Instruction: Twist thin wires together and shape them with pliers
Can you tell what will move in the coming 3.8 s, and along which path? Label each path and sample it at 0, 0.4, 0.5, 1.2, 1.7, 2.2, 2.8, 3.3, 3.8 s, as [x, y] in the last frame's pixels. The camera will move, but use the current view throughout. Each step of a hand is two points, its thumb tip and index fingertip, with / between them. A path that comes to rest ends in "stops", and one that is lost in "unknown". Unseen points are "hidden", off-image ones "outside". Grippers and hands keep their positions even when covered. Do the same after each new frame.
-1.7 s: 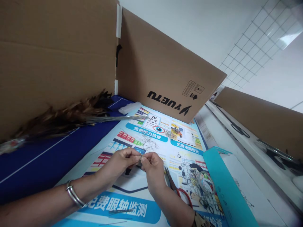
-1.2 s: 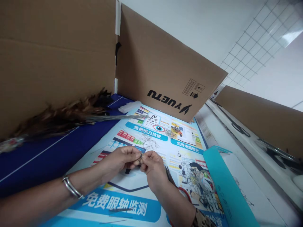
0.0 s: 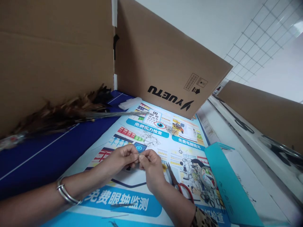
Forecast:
twisted thin wire piece: [138, 158] [136, 157] [134, 156] [132, 155] [132, 172] [135, 169] [139, 162] [139, 158] [139, 159]
left hand: [142, 154]/[136, 159] [135, 156]/[132, 159] [131, 156]/[130, 160] [129, 155]/[130, 157] [128, 175]/[123, 183] [130, 171]/[126, 179] [128, 165]/[132, 168] [136, 156]/[138, 161] [141, 155]/[137, 161]
right hand: [140, 156]/[141, 158] [137, 160]/[138, 161] [133, 169]/[135, 172] [123, 214]/[129, 211] [135, 185]/[134, 189] [135, 180]/[138, 182] [142, 168]/[141, 172] [139, 161]/[141, 162] [141, 158]/[143, 159]

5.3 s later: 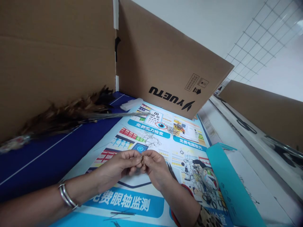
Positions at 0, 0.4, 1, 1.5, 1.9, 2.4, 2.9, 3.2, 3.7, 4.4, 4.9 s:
twisted thin wire piece: [143, 161] [143, 161] [143, 161] [143, 160] [142, 160] [143, 159] [142, 159] [141, 160] [141, 160] [141, 159] [131, 153]
left hand: [144, 158]/[141, 164] [145, 160]/[142, 165] [145, 158]/[140, 163] [144, 158]/[141, 163] [144, 158]/[140, 163] [146, 158]/[140, 165] [144, 154]/[139, 158] [144, 155]/[137, 160] [144, 154]/[138, 160] [142, 156]/[137, 160] [131, 153]/[127, 155]
right hand: [145, 158]/[143, 156] [145, 157]/[143, 157] [143, 159]/[144, 159] [145, 158]/[144, 159] [144, 159]/[145, 161] [145, 158]/[145, 161] [143, 159]/[144, 162] [143, 160]/[143, 163] [143, 158]/[144, 162] [141, 162]/[142, 165] [117, 222]/[127, 198]

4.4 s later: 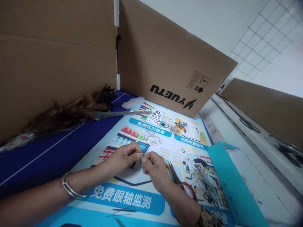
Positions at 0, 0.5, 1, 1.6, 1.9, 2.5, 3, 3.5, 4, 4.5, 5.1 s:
twisted thin wire piece: [142, 157] [133, 151] [133, 153] [133, 152] [133, 151] [136, 162] [136, 169] [139, 167] [141, 163] [143, 159] [143, 159]
left hand: [144, 154]/[139, 158] [133, 151]/[129, 153] [131, 154]/[130, 157] [131, 152]/[130, 154] [132, 150]/[130, 154] [134, 162]/[132, 166] [135, 168]/[134, 175] [131, 168]/[132, 175] [132, 167]/[133, 170] [141, 158]/[140, 162] [145, 157]/[138, 162]
right hand: [142, 160]/[144, 163] [119, 219]/[129, 195] [121, 222]/[126, 212] [123, 224]/[128, 218] outside/[131, 224] [132, 208]/[131, 207] [138, 173]/[137, 176] [142, 172]/[141, 176] [145, 168]/[143, 172] [145, 160]/[145, 162] [144, 159]/[146, 161]

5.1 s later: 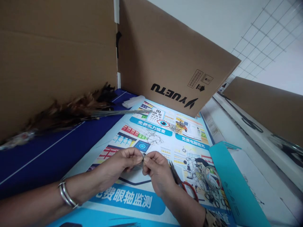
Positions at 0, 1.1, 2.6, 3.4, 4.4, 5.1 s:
twisted thin wire piece: [143, 158] [142, 160] [137, 170] [141, 166] [142, 160] [144, 159]
left hand: [145, 157]/[139, 161] [145, 155]/[139, 161] [135, 171]/[133, 177] [131, 166]/[132, 173] [139, 157]/[138, 162] [145, 157]/[140, 164]
right hand: [145, 158]/[147, 160] [142, 161]/[145, 163] [130, 212]/[133, 214] [144, 174]/[140, 174] [145, 162]/[144, 164] [145, 158]/[147, 161]

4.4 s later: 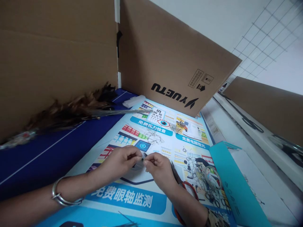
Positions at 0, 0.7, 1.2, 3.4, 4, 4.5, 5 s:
twisted thin wire piece: [143, 160] [144, 158] [145, 159] [131, 154] [138, 170] [142, 171] [142, 167]
left hand: [140, 157]/[139, 162] [145, 157]/[141, 163] [147, 158]/[141, 163] [128, 153]/[125, 156] [135, 168]/[133, 175] [134, 172]/[134, 178] [131, 166]/[133, 174]

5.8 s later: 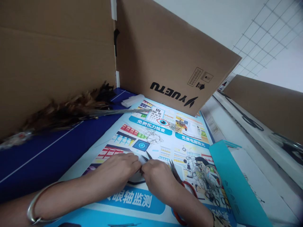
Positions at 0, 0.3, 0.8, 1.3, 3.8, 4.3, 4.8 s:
twisted thin wire piece: [141, 168] [141, 166] [142, 161] [143, 160] [129, 157] [134, 179] [139, 178]
left hand: [128, 169]/[134, 174] [129, 167]/[136, 172] [135, 158]/[137, 163] [144, 157]/[138, 163] [129, 155]/[129, 160] [131, 179]/[128, 188] [131, 178]/[131, 187]
right hand: [145, 173]/[144, 176] [145, 170]/[145, 175] [148, 164]/[144, 165] [143, 159]/[146, 159] unknown

